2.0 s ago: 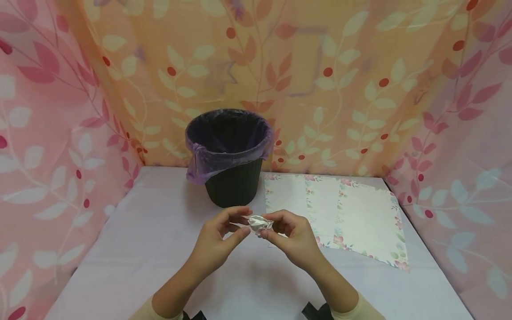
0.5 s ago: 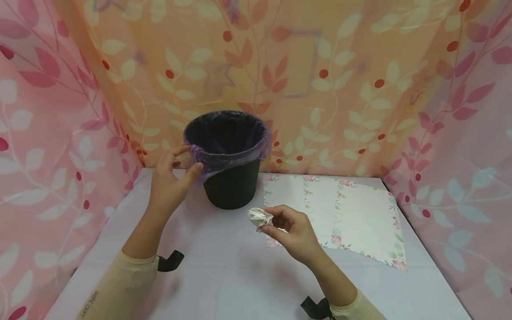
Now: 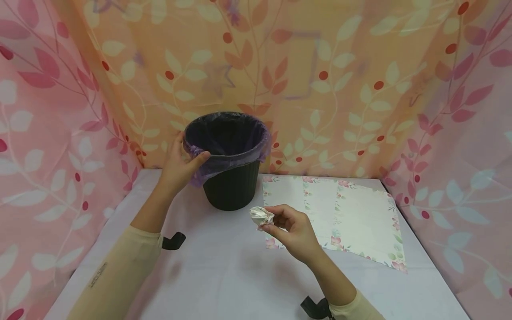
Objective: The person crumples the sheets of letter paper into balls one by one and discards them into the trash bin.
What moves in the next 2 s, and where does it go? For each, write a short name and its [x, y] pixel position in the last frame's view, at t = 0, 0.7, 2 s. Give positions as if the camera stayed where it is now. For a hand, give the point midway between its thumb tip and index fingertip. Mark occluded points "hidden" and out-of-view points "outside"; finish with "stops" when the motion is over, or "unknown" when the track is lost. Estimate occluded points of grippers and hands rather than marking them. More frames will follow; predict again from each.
crumpled paper ball: [261, 216] [264, 213] [271, 133]
right hand: [262, 222] [264, 218] [273, 136]

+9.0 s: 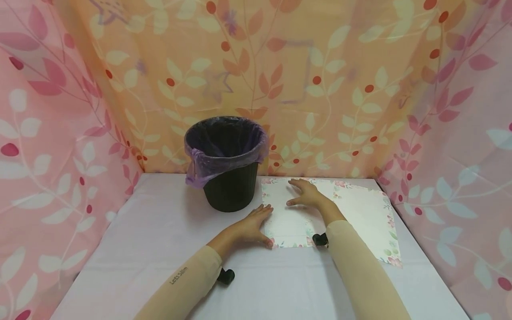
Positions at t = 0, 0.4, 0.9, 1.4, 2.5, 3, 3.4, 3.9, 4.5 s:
floral letter paper sheet: [290, 212] [291, 212] [291, 213] [287, 217] [270, 239] [258, 246] [260, 243] [258, 242] [265, 250]
left hand: [272, 227] [272, 228] [272, 225] [264, 226] [242, 240] [231, 247] [230, 247] [231, 233] [245, 223]
right hand: [287, 193] [288, 198] [286, 200] [281, 204] [278, 223] [285, 229] [288, 219] [277, 225] [268, 238]

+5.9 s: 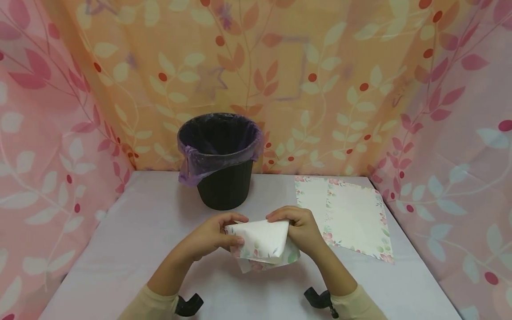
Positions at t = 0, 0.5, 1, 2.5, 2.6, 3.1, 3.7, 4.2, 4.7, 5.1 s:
floral letter paper sheet: [262, 242] [252, 230] [259, 238] [259, 237] [258, 239] [250, 242] [261, 236] [258, 237] [258, 231] [254, 234]
left hand: [245, 233] [232, 220] [244, 221] [252, 224] [252, 226] [243, 227] [257, 234] [253, 235] stops
right hand: [272, 224] [262, 223] [271, 222] [259, 232] [262, 234] [254, 232] [264, 233] [258, 236] [258, 230] [255, 231]

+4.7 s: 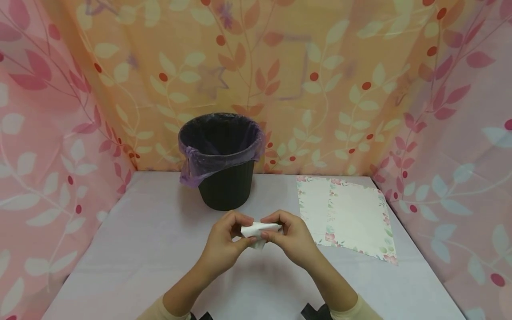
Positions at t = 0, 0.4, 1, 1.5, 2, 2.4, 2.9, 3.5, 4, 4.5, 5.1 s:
floral letter paper sheet: [259, 232] [255, 235] [253, 229] [250, 227] [254, 235] [257, 234] [257, 230] [253, 225] [247, 224] [253, 236] [257, 225]
left hand: [253, 234] [252, 232] [248, 226] [245, 219] [250, 227] [253, 225] [258, 232] [249, 227] [244, 221] [248, 235] [256, 226]
right hand: [259, 231] [257, 232] [256, 228] [254, 234] [255, 244] [250, 238] [253, 235] [257, 230] [254, 229] [254, 239] [258, 229]

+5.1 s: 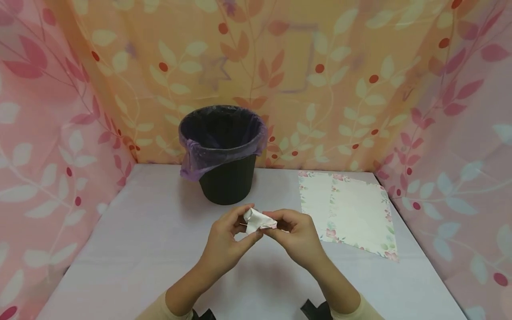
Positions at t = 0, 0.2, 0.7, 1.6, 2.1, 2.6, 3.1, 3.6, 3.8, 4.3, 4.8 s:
floral letter paper sheet: [258, 221] [257, 221] [251, 228] [255, 225] [256, 220] [255, 221] [255, 221] [256, 219] [257, 219] [260, 216] [262, 209]
left hand: [257, 223] [255, 221] [253, 231] [252, 225] [248, 215] [228, 200] [203, 175] [196, 150] [194, 141] [193, 134] [192, 135]
right hand: [260, 226] [261, 227] [258, 227] [260, 225] [262, 221] [261, 222] [261, 222] [262, 221] [263, 220] [265, 218] [269, 211]

